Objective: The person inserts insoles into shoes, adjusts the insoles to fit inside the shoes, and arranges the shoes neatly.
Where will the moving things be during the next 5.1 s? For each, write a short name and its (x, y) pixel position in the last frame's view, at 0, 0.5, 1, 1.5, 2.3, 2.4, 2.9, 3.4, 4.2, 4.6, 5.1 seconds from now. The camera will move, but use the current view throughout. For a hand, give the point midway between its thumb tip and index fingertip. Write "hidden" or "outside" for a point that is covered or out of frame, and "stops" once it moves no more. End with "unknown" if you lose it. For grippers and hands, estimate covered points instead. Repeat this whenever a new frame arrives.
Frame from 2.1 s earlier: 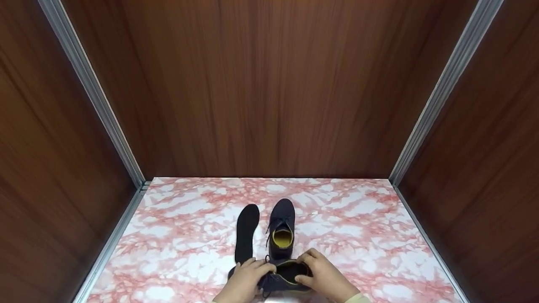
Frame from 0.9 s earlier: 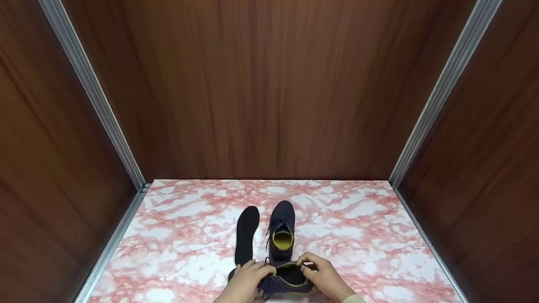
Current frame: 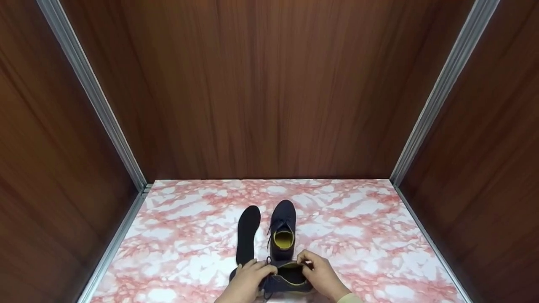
right hand: (304, 263) (306, 265) (301, 268) (300, 274) (302, 287) (302, 287) (301, 283) (304, 286) (306, 285) stops

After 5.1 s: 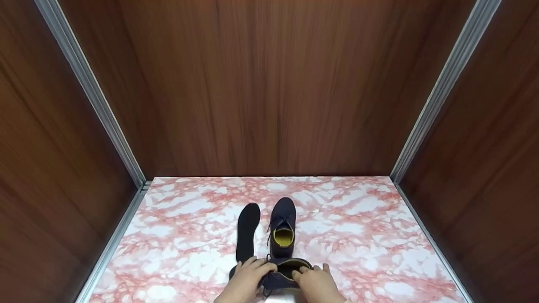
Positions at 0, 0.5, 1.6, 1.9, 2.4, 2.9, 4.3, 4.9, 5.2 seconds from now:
left hand: (276, 276) (275, 273) (276, 275) (275, 276) (276, 275) (277, 275) (240, 278) (226, 294) (225, 293)
right hand: (303, 279) (302, 277) (304, 279) (302, 277) (298, 272) (281, 270) stops

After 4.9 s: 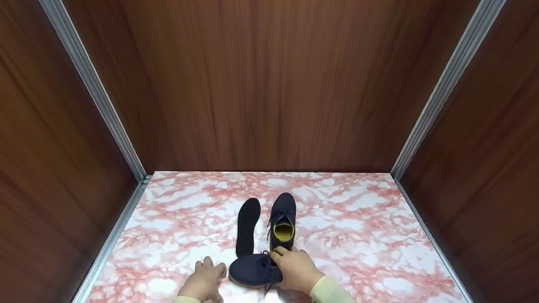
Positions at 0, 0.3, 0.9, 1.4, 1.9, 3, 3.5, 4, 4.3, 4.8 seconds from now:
navy lace-up shoe with yellow lining: (269, 270) (270, 271) (271, 269) (273, 260) (274, 256) (287, 239) (297, 230) (308, 224) (313, 222) (322, 222)
right hand: (277, 266) (279, 267) (282, 265) (284, 256) (284, 252) (294, 237) (303, 229) (312, 222) (317, 219) (326, 219)

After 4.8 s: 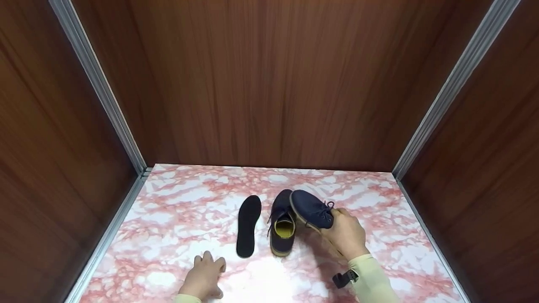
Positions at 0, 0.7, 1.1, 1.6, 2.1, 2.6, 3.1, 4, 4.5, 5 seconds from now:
navy lace-up shoe with yellow lining: (323, 220) (329, 227) (330, 231) (329, 233) (330, 235) (331, 237) (330, 237) (329, 231) stops
right hand: (328, 217) (334, 223) (335, 227) (333, 230) (334, 230) (336, 234) (334, 231) (332, 224) (333, 208) (314, 201)

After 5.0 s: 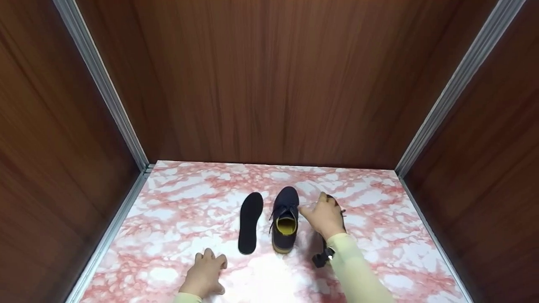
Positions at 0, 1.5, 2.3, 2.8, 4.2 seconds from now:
navy lace-up shoe with yellow lining: (285, 219) (287, 217) (290, 218) (291, 222) (286, 244)
right hand: (316, 198) (290, 209) (292, 209) (290, 212) (286, 238)

